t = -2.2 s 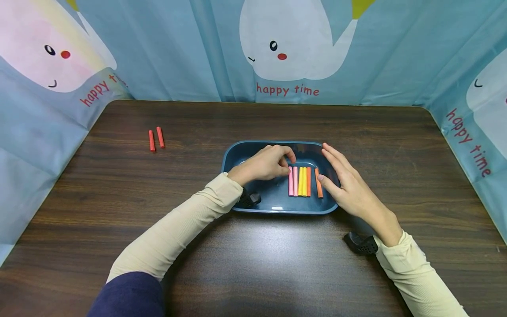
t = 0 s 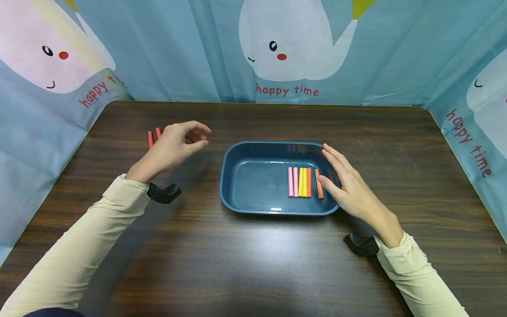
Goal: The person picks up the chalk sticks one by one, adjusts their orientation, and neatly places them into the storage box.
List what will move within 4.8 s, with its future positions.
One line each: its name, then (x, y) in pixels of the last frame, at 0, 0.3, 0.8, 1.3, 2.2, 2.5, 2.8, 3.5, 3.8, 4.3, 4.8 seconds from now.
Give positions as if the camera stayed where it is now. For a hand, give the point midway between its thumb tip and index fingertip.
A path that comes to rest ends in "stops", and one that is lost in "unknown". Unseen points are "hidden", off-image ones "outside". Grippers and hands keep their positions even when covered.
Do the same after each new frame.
red chalk stick: (159, 134) (159, 134) (159, 134) (159, 134) (176, 141) (179, 142) (180, 141) (186, 142) (194, 141) (210, 143) (228, 149)
left hand: (202, 138) (188, 139) (171, 137) (157, 136) (168, 142) (172, 142) (173, 142) (184, 140) (191, 139) (207, 141) (227, 145)

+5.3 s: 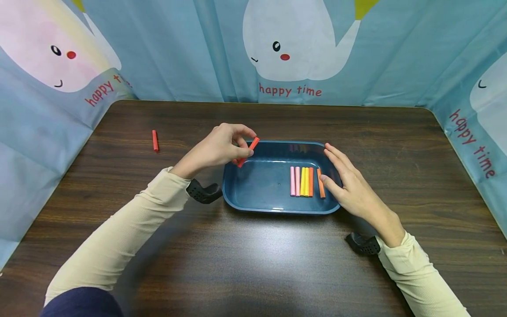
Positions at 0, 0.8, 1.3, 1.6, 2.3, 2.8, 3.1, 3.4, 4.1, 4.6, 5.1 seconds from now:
red chalk stick: (250, 151) (274, 161) (280, 170) (283, 173) (289, 181) stops
left hand: (248, 146) (275, 155) (281, 162) (283, 166) (284, 169) (276, 156) (266, 149) (255, 142) (220, 132) (196, 131) (168, 133)

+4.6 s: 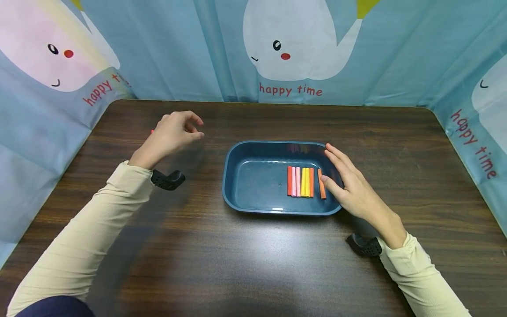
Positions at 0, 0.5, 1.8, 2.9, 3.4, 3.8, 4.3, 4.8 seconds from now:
red chalk stick: (153, 132) hidden (162, 138) (189, 138) (202, 138) (211, 138) (233, 141) (254, 146)
left hand: (196, 131) (167, 133) (152, 140) (182, 139) (196, 138) (206, 137) (229, 140) (252, 143)

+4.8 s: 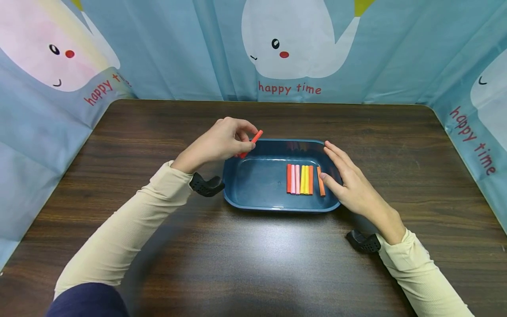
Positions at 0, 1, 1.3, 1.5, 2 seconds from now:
red chalk stick: (253, 144) (277, 165) (279, 173) (280, 174) (284, 177)
left hand: (251, 140) (278, 160) (279, 165) (280, 166) (277, 162)

